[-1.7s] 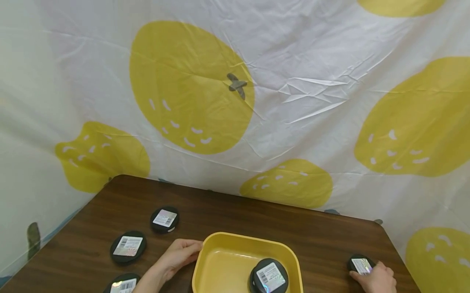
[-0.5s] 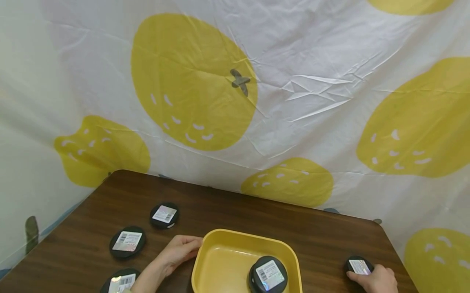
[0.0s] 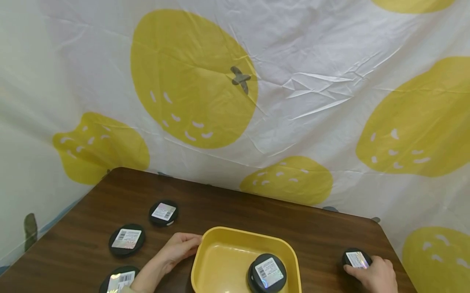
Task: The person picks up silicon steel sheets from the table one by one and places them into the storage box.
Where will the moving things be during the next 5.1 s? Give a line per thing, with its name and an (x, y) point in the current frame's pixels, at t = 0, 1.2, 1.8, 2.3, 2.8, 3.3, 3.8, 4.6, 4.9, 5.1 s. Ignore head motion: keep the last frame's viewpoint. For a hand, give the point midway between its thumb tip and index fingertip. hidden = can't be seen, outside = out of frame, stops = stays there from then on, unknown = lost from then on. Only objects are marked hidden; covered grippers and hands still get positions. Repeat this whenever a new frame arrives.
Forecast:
black round steel disc with label: (357, 260) (345, 248) (335, 248) (330, 249) (325, 251) (316, 253) (302, 255) (284, 259) (277, 263) (272, 266)
right hand: (345, 256) (335, 242) (326, 241) (320, 243) (315, 245) (306, 246) (294, 247) (277, 251) (269, 255) (266, 258)

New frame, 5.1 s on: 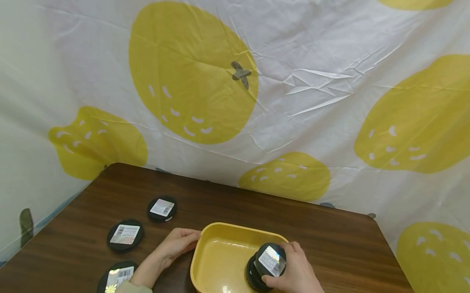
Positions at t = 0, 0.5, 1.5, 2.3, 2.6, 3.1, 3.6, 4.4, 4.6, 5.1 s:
left hand: (203, 230) (203, 230) (203, 229) (203, 230) (203, 230) (203, 229) (200, 223) (194, 219) (193, 219) (188, 216)
right hand: (264, 253) (260, 256) (259, 255) (259, 255) (261, 257) (265, 252) (279, 239) (288, 237) stops

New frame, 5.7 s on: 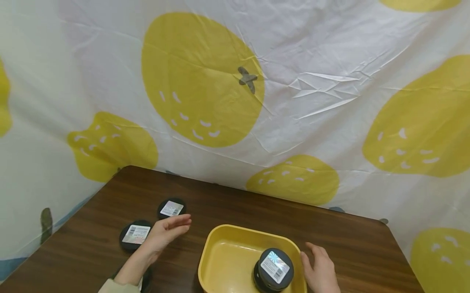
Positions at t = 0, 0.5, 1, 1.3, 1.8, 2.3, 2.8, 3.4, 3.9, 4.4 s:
left hand: (190, 215) (183, 211) (176, 207) (173, 203) (168, 194) (171, 189) (176, 196) (178, 201) (177, 206) (177, 206)

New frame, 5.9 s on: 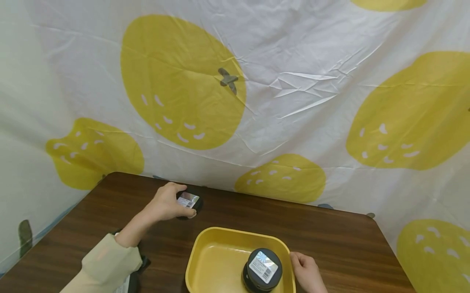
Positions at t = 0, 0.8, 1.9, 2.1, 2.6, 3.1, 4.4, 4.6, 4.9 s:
black round steel disc with label: (189, 201) (199, 209) (213, 225) (215, 227) (217, 234) (219, 240) (222, 260) (222, 261) (223, 265)
left hand: (189, 195) (201, 203) (213, 218) (215, 220) (218, 228) (220, 233) (222, 253) (222, 255) (222, 260)

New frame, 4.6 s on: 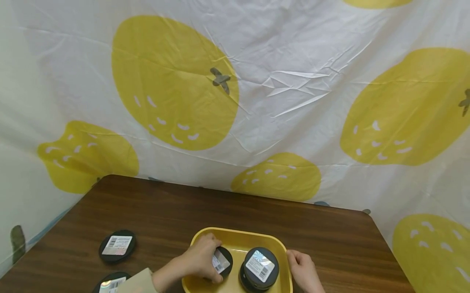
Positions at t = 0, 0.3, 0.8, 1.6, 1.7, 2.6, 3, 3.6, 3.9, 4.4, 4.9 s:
left hand: (219, 255) (219, 261) (219, 261) (220, 260) (221, 256) (209, 234) (201, 232) (184, 226) (177, 225) (170, 225) (154, 220)

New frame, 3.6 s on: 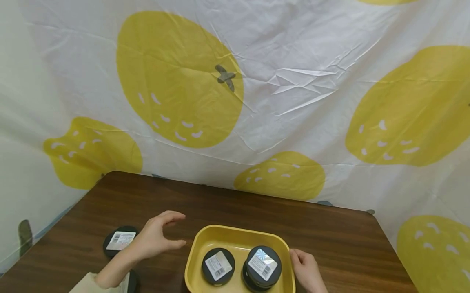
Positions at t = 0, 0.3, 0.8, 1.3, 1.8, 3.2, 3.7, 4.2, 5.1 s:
left hand: (187, 223) (180, 222) (173, 222) (157, 217) (144, 218) (131, 227) (129, 229) stops

